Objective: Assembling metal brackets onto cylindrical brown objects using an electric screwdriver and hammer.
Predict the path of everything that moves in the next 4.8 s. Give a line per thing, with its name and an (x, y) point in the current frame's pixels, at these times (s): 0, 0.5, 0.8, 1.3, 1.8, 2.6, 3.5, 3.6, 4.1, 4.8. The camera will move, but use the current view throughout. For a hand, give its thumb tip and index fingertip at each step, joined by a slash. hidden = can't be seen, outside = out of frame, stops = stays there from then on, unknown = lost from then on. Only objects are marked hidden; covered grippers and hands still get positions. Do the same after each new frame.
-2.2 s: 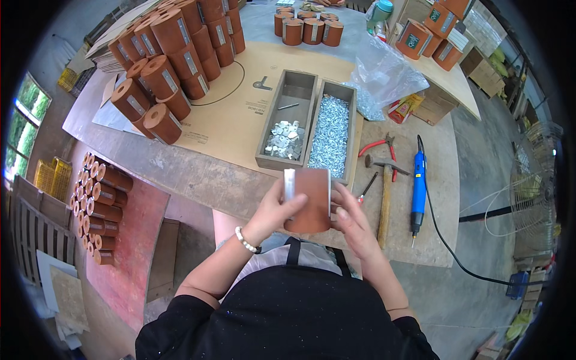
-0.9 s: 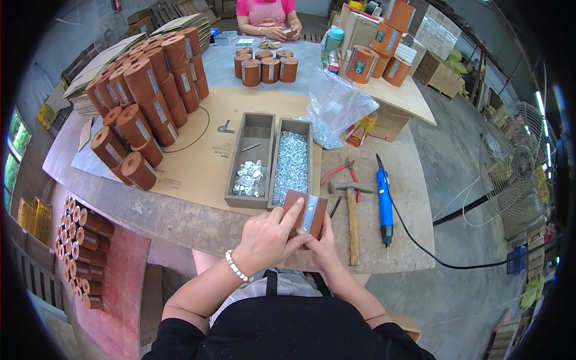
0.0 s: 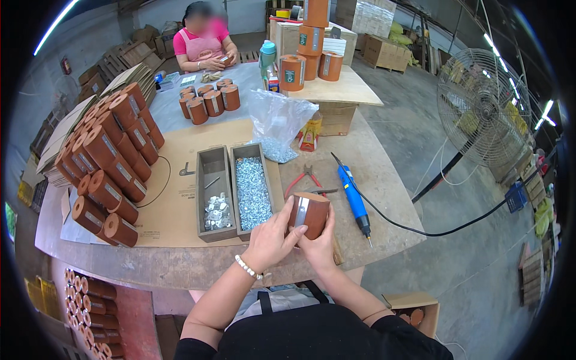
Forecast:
brown cylinder with metal strips: (309, 214) (337, 215) (333, 218) (259, 260) (253, 265) (257, 263) (249, 265) stops
blue electric screwdriver: (354, 199) (354, 199) (354, 199) (354, 199) (354, 199) (360, 194) (402, 230) (408, 229) (394, 222) (345, 238)
small silver screw: hidden hidden hidden hidden hidden hidden hidden hidden (272, 217) (263, 231)
left hand: (304, 228)/(291, 197) (330, 230)/(323, 197) (318, 252)/(318, 219) (266, 285)/(245, 257) (265, 285)/(244, 258) (267, 282)/(247, 259) (257, 211)/(256, 209) (256, 210)/(257, 210) (265, 211)/(267, 208) (252, 234)/(259, 230)
right hand: (291, 230)/(329, 203) (316, 227)/(352, 207) (313, 233)/(349, 211) (273, 286)/(275, 241) (361, 208)/(363, 200) (356, 197)/(365, 189) (398, 241)/(402, 192) (401, 238)/(405, 192) (398, 221)/(406, 172) (371, 240)/(387, 183)

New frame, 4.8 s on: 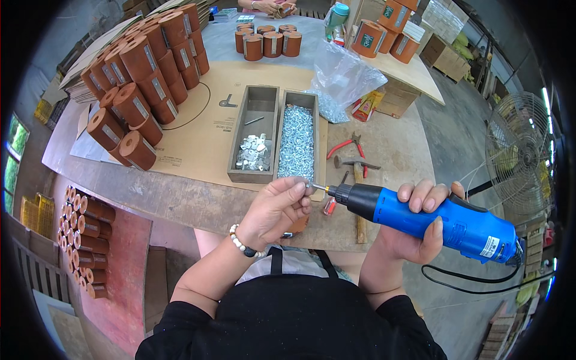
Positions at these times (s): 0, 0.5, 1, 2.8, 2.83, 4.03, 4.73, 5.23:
brown cylinder with metal strips: (298, 226) (298, 226) (298, 226) (298, 226) (298, 226) (298, 226) (282, 209) (281, 210)
blue electric screwdriver: (432, 219) (426, 216) (409, 231) (420, 229) (420, 230) (423, 226) (405, 223) (398, 223)
small silver screw: (311, 184) (308, 198) (311, 214) (325, 215) (324, 215) (317, 222) (311, 223) (309, 223)
left hand: (298, 185)/(306, 182) (296, 193)/(303, 197) (306, 209)/(308, 214) (279, 236)/(287, 229) (280, 237)/(287, 229) (282, 230)/(291, 222) (287, 237)/(289, 228) (291, 241)/(288, 225)
right hand: (438, 228)/(463, 178) (437, 228)/(459, 174) (415, 267)/(459, 205) (446, 246)/(466, 196) (446, 247)/(465, 196) (424, 236)/(443, 192) (421, 235)/(437, 186) (419, 237)/(436, 187)

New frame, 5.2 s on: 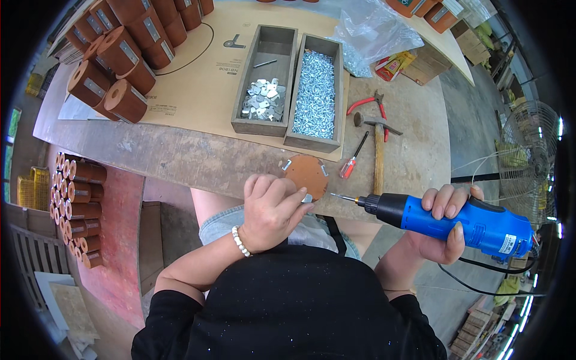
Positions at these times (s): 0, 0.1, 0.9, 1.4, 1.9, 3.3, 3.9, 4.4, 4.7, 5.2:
blue electric screwdriver: (455, 221) (454, 221) (443, 223) (434, 219) (428, 219) (402, 212) (395, 208) (391, 205) (389, 203) (387, 197)
small silver screw: (334, 194) (334, 195) (311, 200) (304, 197) (298, 192) hidden hidden hidden hidden hidden
right hand: (458, 233)/(481, 181) (457, 233)/(480, 180) (439, 239)/(471, 175) (405, 230)/(449, 165) (382, 228)/(430, 159) (356, 220)/(409, 154) (351, 218)/(401, 153) (349, 216)/(394, 148) (345, 219)/(387, 150) (335, 212)/(371, 151)

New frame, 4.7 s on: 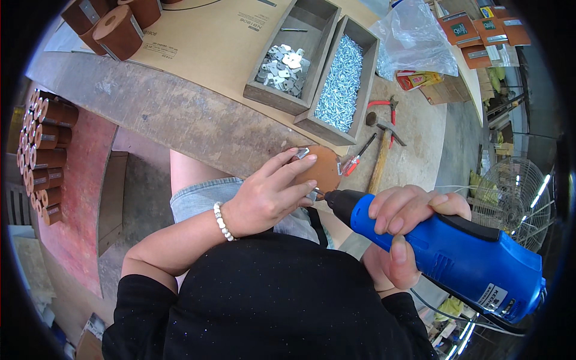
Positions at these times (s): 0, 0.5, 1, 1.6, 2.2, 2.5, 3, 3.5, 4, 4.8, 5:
brown cylinder with metal strips: (318, 168) (315, 169) (315, 165) (311, 166) (321, 173) (305, 163) stops
blue electric screwdriver: (441, 243) (442, 238) (457, 238) (463, 252) (473, 266) (467, 264) (464, 264) (472, 271) (466, 261) (479, 278) (479, 267)
small flat metal plate: (312, 194) (310, 193) (311, 192) (302, 185) (315, 168) hidden hidden hidden (308, 144) stops
small silver screw: hidden hidden hidden hidden hidden hidden hidden (368, 172) (349, 192) (321, 200) (320, 199)
left hand: (300, 204)/(310, 183) (298, 202)/(309, 182) (304, 204)/(314, 175) (302, 194)/(314, 143) (309, 194)/(352, 139) (312, 152)/(348, 123) (314, 97)/(315, 88) (363, 170)/(367, 169) (345, 193)/(348, 195) (316, 198)/(320, 198) (314, 197)/(320, 196)
right hand: (388, 244)/(454, 193) (381, 236)/(440, 189) (392, 230)/(439, 171) (466, 258)/(496, 219) (463, 265)/(490, 231) (444, 259)/(477, 236) (447, 256)/(476, 231) (471, 278)/(494, 246) (474, 280)/(500, 237) (448, 292)/(485, 259) (450, 280)/(483, 241)

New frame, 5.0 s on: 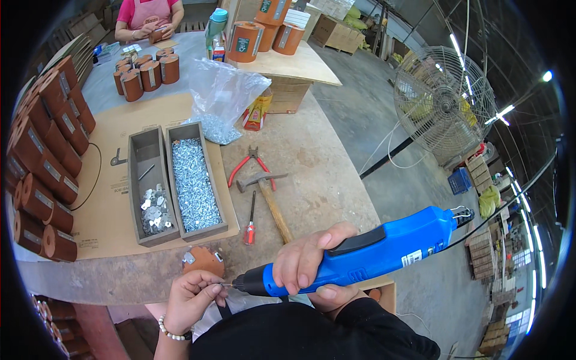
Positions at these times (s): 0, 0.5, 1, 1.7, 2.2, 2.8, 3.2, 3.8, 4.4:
brown cylinder with metal strips: (203, 263) (203, 263) (203, 263) (203, 263) (208, 263) (215, 266) stops
blue electric screwdriver: (356, 257) (331, 266) (340, 260) (349, 259) (346, 262) (341, 266) (342, 264) (343, 261) (313, 275)
small silver screw: (221, 284) (236, 280) (217, 275) (226, 274) (224, 277) (222, 279) (224, 278) (227, 278) (207, 294)
left hand: (217, 286)/(220, 283) (230, 279)/(233, 282) (163, 208)/(162, 197) (159, 211)/(157, 208) (206, 286)/(207, 274) (211, 293)/(217, 280) (207, 294)/(213, 282) (221, 294)/(215, 283) (225, 292)/(218, 278)
right hand: (323, 294)/(329, 237) (334, 289)/(353, 221) (356, 274)/(371, 206) (367, 276)/(383, 209) (363, 280)/(370, 214) (355, 285)/(373, 214) unknown

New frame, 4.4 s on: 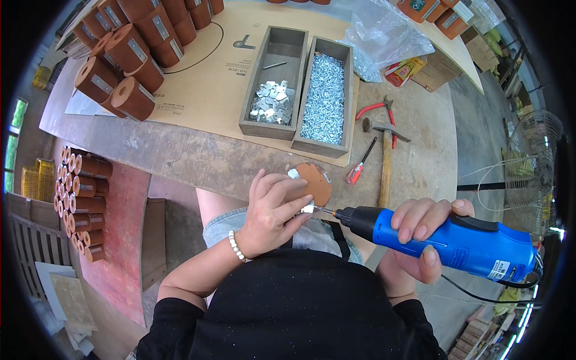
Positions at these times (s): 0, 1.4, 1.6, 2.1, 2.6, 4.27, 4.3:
blue electric screwdriver: (445, 240) (427, 250) (423, 247) (416, 250) (418, 230) (461, 230) (462, 230)
small flat metal plate: (293, 174) (300, 178) (302, 178) (304, 178) (304, 179) (298, 162) (297, 161)
small flat metal plate: (308, 208) (313, 208) (314, 208) (316, 209) (316, 209) (296, 193) (295, 193)
left hand: (304, 217)/(309, 199) (304, 216)/(308, 198) (306, 215)/(311, 198) (306, 217)/(311, 199) (306, 218)/(311, 200) (301, 208)/(283, 149) (301, 209)/(284, 149)
right hand: (430, 259)/(467, 196) (351, 248)/(407, 179) (346, 245)/(400, 176) (347, 245)/(396, 194) (341, 235)/(374, 187) (447, 236)/(481, 178) (449, 237)/(482, 179)

